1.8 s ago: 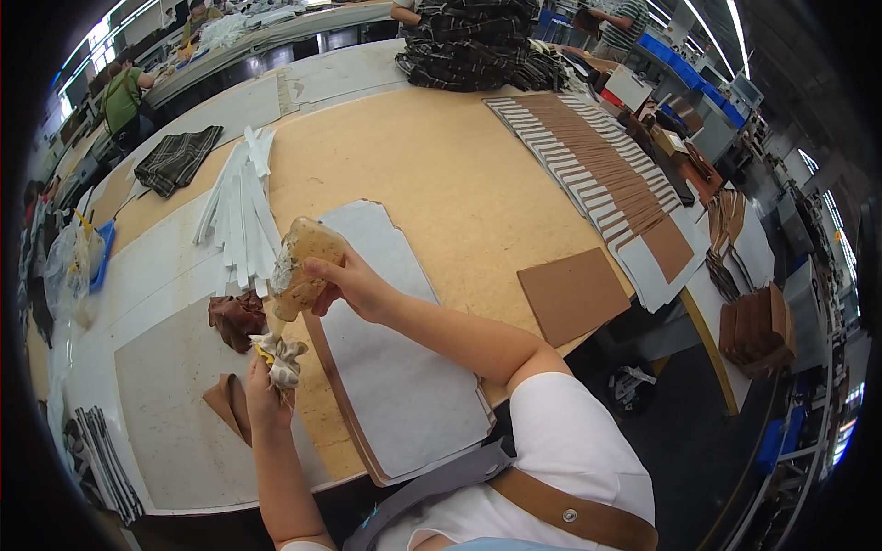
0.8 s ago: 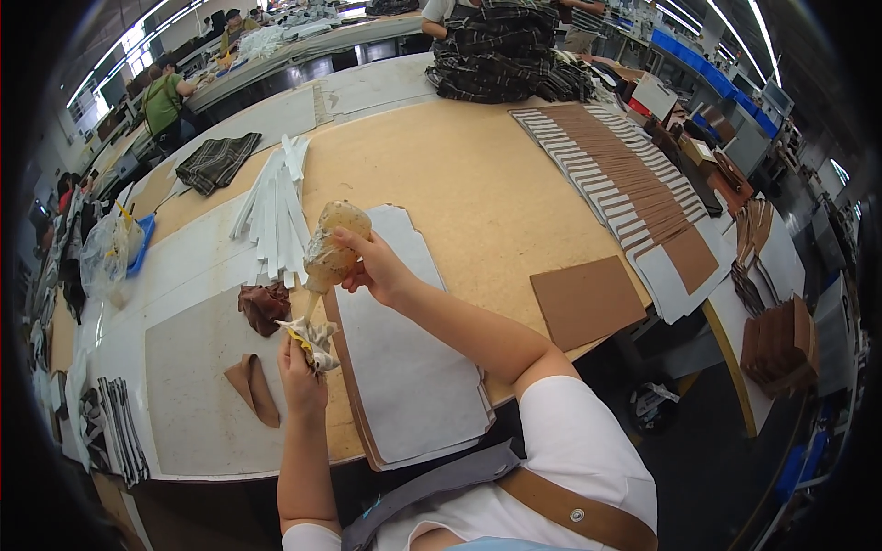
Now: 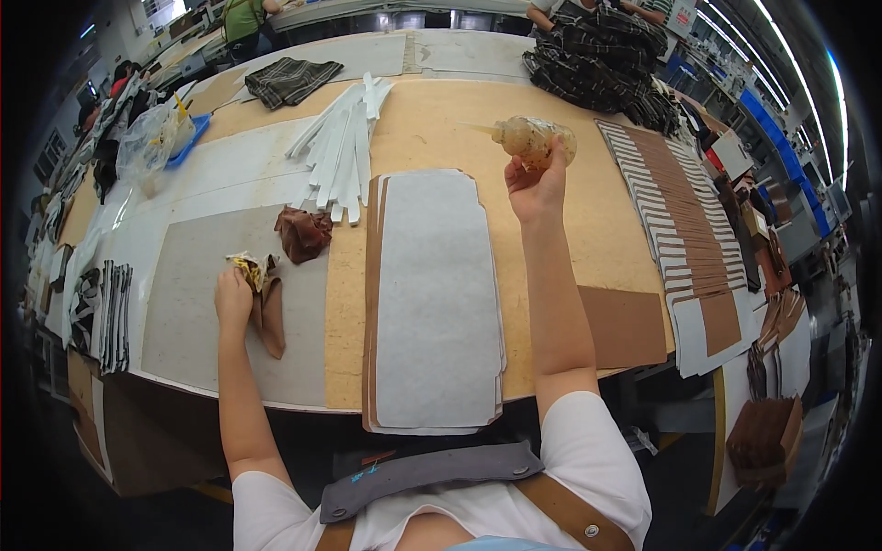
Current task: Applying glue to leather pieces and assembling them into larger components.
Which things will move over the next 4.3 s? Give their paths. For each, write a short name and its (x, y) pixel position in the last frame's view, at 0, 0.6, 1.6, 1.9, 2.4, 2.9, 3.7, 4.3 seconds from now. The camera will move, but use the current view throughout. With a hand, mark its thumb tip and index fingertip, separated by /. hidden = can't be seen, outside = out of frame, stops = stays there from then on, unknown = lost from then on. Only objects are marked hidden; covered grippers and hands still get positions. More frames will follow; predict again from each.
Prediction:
translucent glue squeeze bottle: (532, 141) (454, 140) (430, 132) (430, 145) (429, 144) (428, 168) (435, 170) (437, 182)
left hand: (236, 269)/(235, 271) (389, 308)/(390, 293) (386, 308)/(388, 294) (386, 308)/(388, 294) (385, 308)/(387, 295) (382, 303)/(383, 291) (365, 287)/(365, 279) (360, 286)/(363, 276)
right hand: (561, 136)/(535, 140) (452, 127)/(460, 133) (423, 122)/(450, 121) (424, 131)/(440, 133) (424, 131)/(439, 132) (426, 152)/(434, 157) (432, 156)/(443, 157) (434, 170)/(447, 167)

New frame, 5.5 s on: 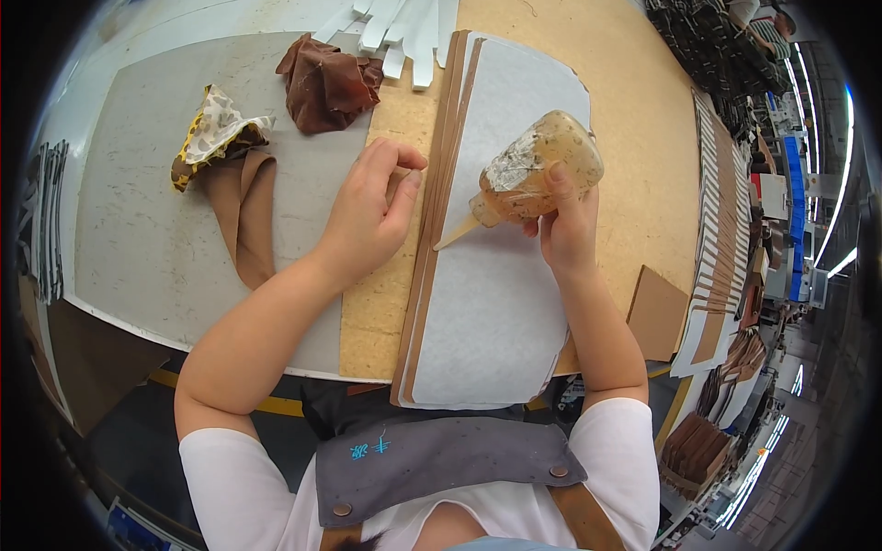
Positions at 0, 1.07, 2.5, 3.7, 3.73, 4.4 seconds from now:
translucent glue squeeze bottle: (537, 171) (511, 282) (630, 48) (571, 20) (571, 21) (565, 39)
left hand: (411, 181)/(415, 166) (418, 164)/(420, 153) (413, 177)/(413, 167) (418, 185)/(417, 175) stops
right hand: (557, 159)/(547, 145) (515, 293)/(530, 244) (659, 41)/(626, 41) (578, 5)/(580, 14) (578, 5)/(580, 14) (572, 24)/(576, 33)

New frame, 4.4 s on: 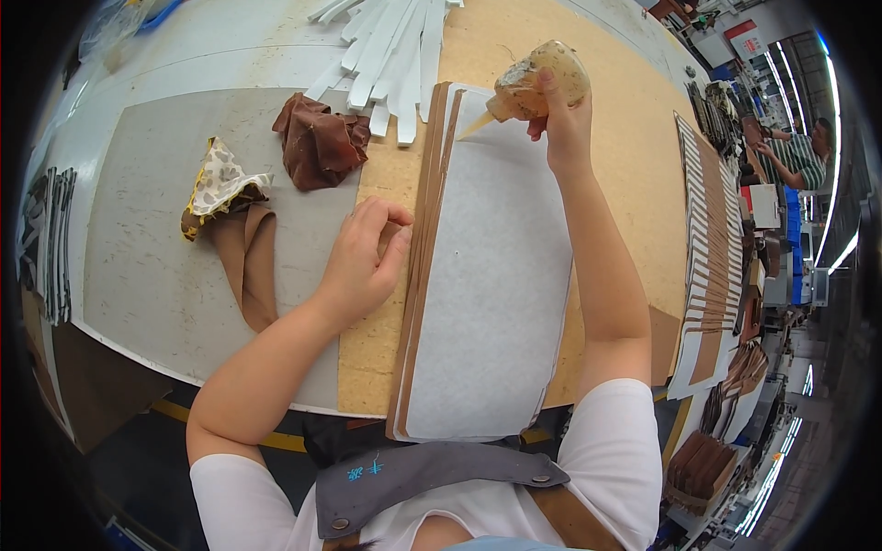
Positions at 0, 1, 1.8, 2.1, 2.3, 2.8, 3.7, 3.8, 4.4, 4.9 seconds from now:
translucent glue squeeze bottle: (539, 83) (522, 172) (507, 287) (499, 328) (494, 358) (522, 361) (523, 403) (512, 413) (498, 416) (742, 336)
left hand: (403, 237)/(402, 225) (403, 229)/(402, 219) (406, 219)/(405, 208) (407, 213)/(407, 202) (406, 213)/(406, 200) (410, 209)/(408, 197) (377, 254)/(374, 241) (364, 280)/(362, 266) (345, 297)/(344, 289) (304, 301)/(308, 293)
right hand: (543, 68)/(550, 75) (534, 160)/(526, 152) (506, 292)/(521, 256) (497, 343)/(518, 291) (487, 388)/(525, 313) (554, 367)/(523, 319) (520, 451)/(554, 344) (486, 456)/(545, 364) (503, 457)/(530, 358) (757, 361)/(745, 327)

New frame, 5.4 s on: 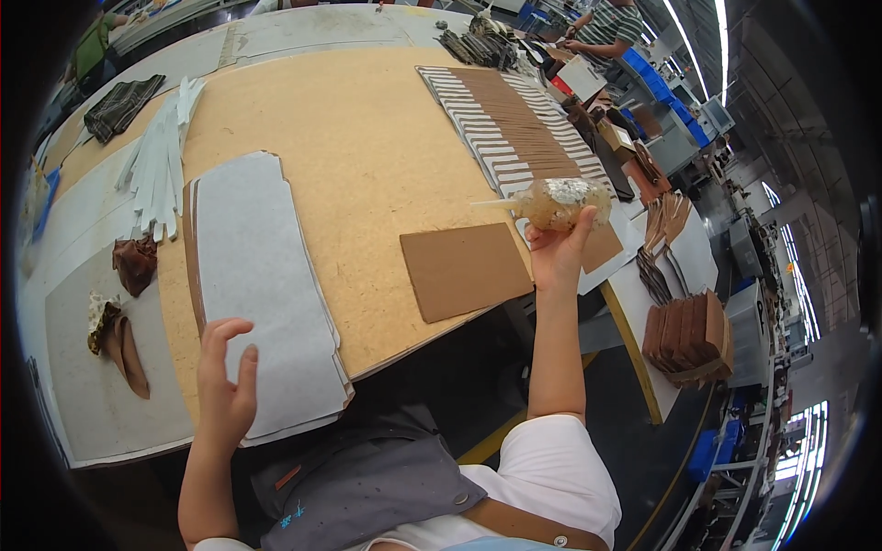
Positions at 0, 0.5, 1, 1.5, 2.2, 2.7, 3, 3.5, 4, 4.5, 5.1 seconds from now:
translucent glue squeeze bottle: (558, 202) (525, 203) (471, 200) (455, 205) (470, 207) (499, 205) (520, 204) (547, 206) (612, 200) (542, 251) (538, 251)
left hand: (252, 352)/(248, 332) (420, 313)/(421, 285) (427, 286)/(421, 260) stops
right hand: (599, 208)/(563, 190) (539, 205)/(532, 190) (458, 214)/(495, 170) (434, 230)/(480, 171) (451, 230)/(497, 175) (484, 220)/(525, 179) (505, 214)/(544, 182) (537, 206)/(573, 188) (602, 193)/(629, 190) (526, 239)/(552, 217) (426, 269)/(434, 260)

